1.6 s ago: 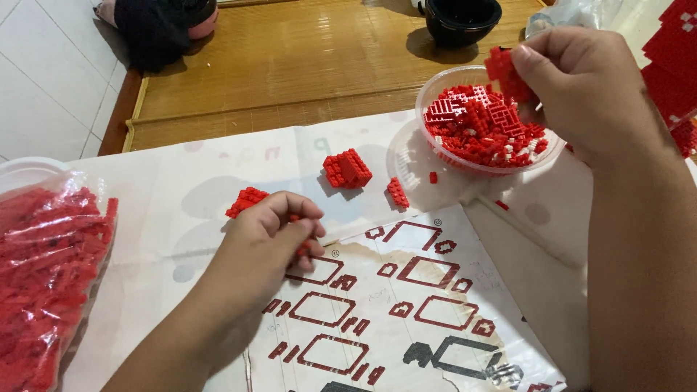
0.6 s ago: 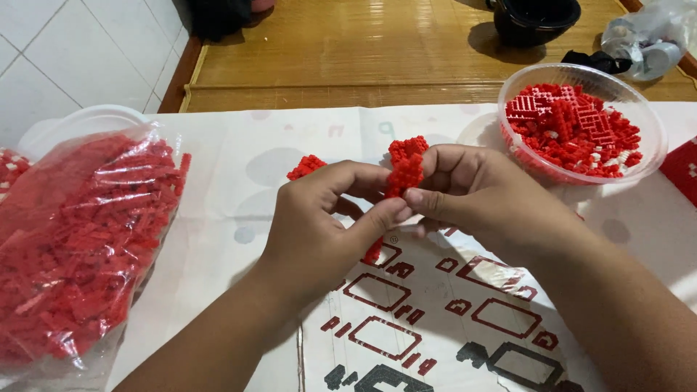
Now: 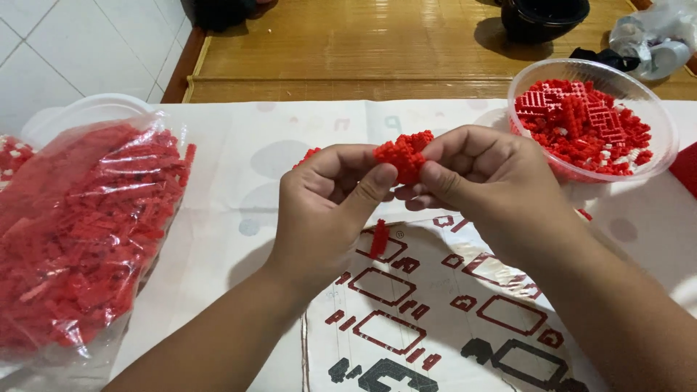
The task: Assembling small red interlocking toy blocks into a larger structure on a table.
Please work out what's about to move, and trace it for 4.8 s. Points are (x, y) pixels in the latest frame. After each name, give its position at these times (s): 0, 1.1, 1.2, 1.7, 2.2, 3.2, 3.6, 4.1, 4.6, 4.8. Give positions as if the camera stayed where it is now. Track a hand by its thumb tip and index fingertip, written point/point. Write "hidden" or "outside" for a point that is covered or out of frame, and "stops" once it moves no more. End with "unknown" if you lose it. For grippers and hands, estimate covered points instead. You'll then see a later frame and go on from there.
red toy block cluster: (403, 157) (394, 174) (394, 174) (476, 254) (373, 160) (409, 168) (398, 160) (402, 189) (397, 164) (392, 163)
small red brick: hidden hidden hidden (443, 140) (419, 212) stops
left hand: (390, 177)/(391, 160) (401, 187)/(405, 170) (400, 187)/(406, 173) (436, 242)/(460, 226) (366, 157)/(381, 156) (402, 190)/(396, 143) (388, 175)/(395, 145) (400, 202)/(414, 185) (393, 174)/(403, 161) (388, 167)/(398, 159)
right hand: (425, 178)/(422, 164) (412, 190)/(412, 178) (411, 190)/(412, 180) (445, 150)/(450, 144) (431, 207)/(417, 186) (440, 155)/(432, 155) (431, 178)/(419, 157) (426, 176)/(413, 158) (428, 176)/(420, 158) (422, 182)/(414, 161)

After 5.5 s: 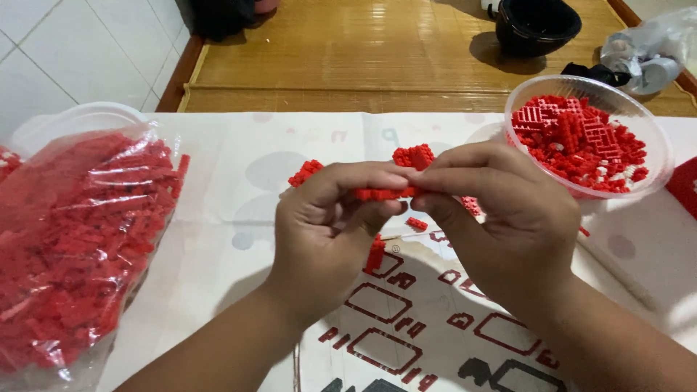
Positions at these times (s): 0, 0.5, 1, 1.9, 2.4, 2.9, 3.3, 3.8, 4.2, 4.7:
left hand: (401, 206)/(400, 188) (408, 218)/(407, 187) (409, 215)/(412, 199) (399, 203)/(403, 189) (406, 201)/(404, 182) (406, 203)/(410, 188) (408, 202)/(411, 191) (403, 205)/(411, 190) stops
right hand: (420, 201)/(419, 179) (420, 203)/(423, 189) (424, 207)/(427, 197) (417, 205)/(412, 191) (413, 207)/(412, 192) (418, 210)/(412, 199) (415, 206)/(413, 196) (420, 205)/(415, 196) (417, 204)/(414, 195) (419, 197)/(409, 186)

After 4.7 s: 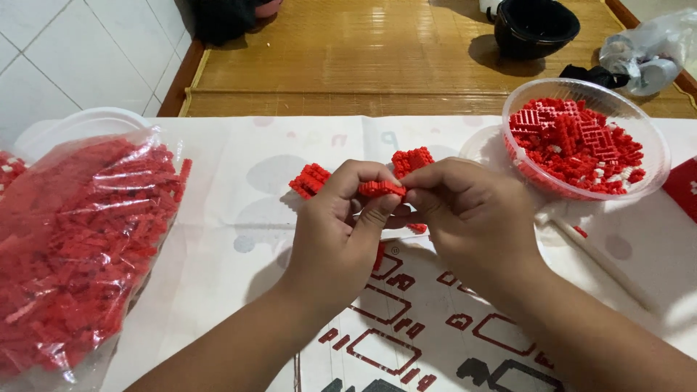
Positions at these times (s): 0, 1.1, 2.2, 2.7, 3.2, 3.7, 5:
red toy block cluster: (382, 189) (384, 188) (395, 197) (402, 203) (397, 195) (398, 200) (403, 190)
left hand: (395, 199)/(399, 188) (376, 182)/(387, 168) (390, 198)/(397, 183) (386, 190)/(403, 186) (390, 200)/(401, 183) (380, 196)/(391, 185) (387, 204)/(393, 179)
right hand: (412, 199)/(402, 189) (417, 201)/(405, 188) (413, 203)/(396, 193) (428, 200)/(414, 196) (417, 202)/(400, 189) (420, 197)/(403, 194) (433, 194)/(425, 175)

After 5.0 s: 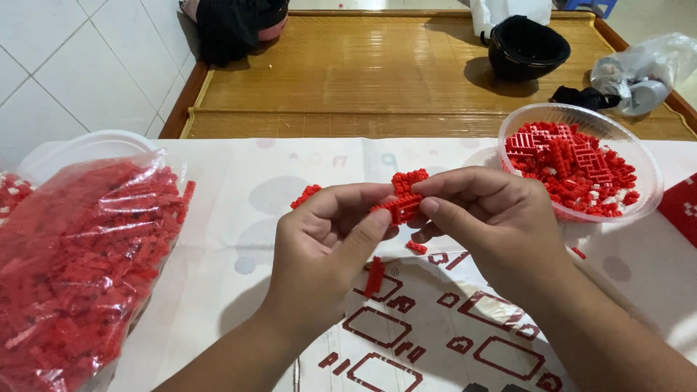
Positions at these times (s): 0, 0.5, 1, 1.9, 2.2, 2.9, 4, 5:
red toy block cluster: (400, 208) (393, 209) (370, 215) (388, 221) (387, 222) (397, 212) (390, 223) (437, 262)
left hand: (383, 223)/(390, 197) (382, 219)/(385, 194) (376, 216)/(396, 185) (397, 233)/(403, 213) (396, 232)/(403, 215) (389, 220)/(399, 203) (400, 236)/(401, 218) (435, 271)/(441, 254)
right hand: (429, 211)/(421, 192) (414, 225)/(401, 207) (405, 238)/(399, 226) (412, 218)/(409, 212) (410, 221)/(412, 221) (410, 213)/(407, 211) (417, 217)/(410, 214) (434, 191)/(435, 193)

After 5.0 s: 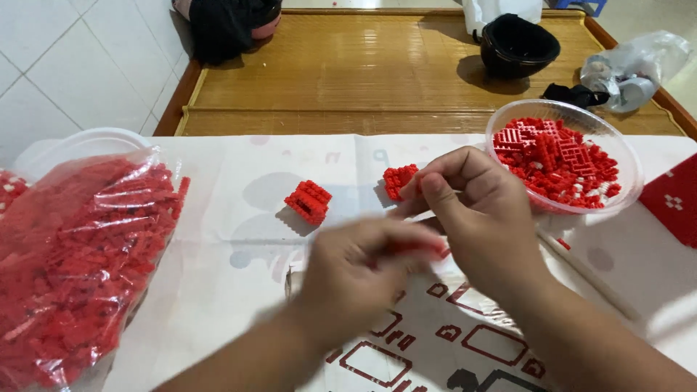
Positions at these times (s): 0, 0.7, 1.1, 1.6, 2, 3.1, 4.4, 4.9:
red toy block cluster: (427, 249) (383, 202) (390, 201) (399, 213) (419, 266) (391, 195) (394, 211) (363, 188)
left hand: (424, 258)/(430, 242) (375, 212)/(376, 194) (385, 218)/(390, 201) (386, 229)/(395, 184) (408, 300)/(413, 209) (387, 219)/(383, 173) (388, 223)/(394, 210) (351, 183)/(364, 182)
right hand: (425, 183)/(426, 185) (403, 214)/(395, 197) (403, 212)/(392, 199) (420, 203)/(408, 207) (452, 249)/(426, 235) (406, 215)/(397, 182) (407, 218)/(414, 215) (418, 217)/(411, 205)

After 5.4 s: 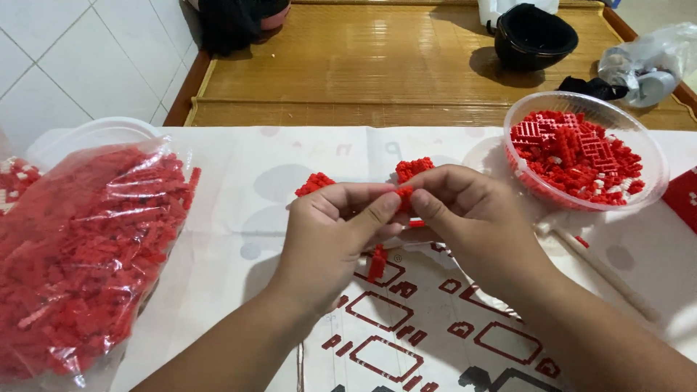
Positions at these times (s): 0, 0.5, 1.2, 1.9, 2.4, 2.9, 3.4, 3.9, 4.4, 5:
red toy block cluster: (403, 197) (455, 243) (405, 209) (407, 189) (408, 199) (409, 196) (417, 217) (403, 201) (413, 203) (407, 206)
left hand: (392, 202)/(398, 193) (439, 242)/(444, 235) (392, 202)/(389, 175) (398, 206)/(402, 192) (408, 217)/(406, 199) (410, 215)/(412, 197) (411, 227)/(417, 210) (396, 214)/(400, 188) (405, 223)/(408, 211) (406, 222)/(412, 210)
right hand: (415, 201)/(402, 191) (440, 174)/(434, 183) (419, 209)/(405, 204) (421, 207)/(416, 193) (421, 208)/(423, 209) (419, 202)/(420, 202) (424, 190)/(425, 190) (418, 206)/(404, 194) (419, 204)/(414, 201) (451, 174)/(444, 173)

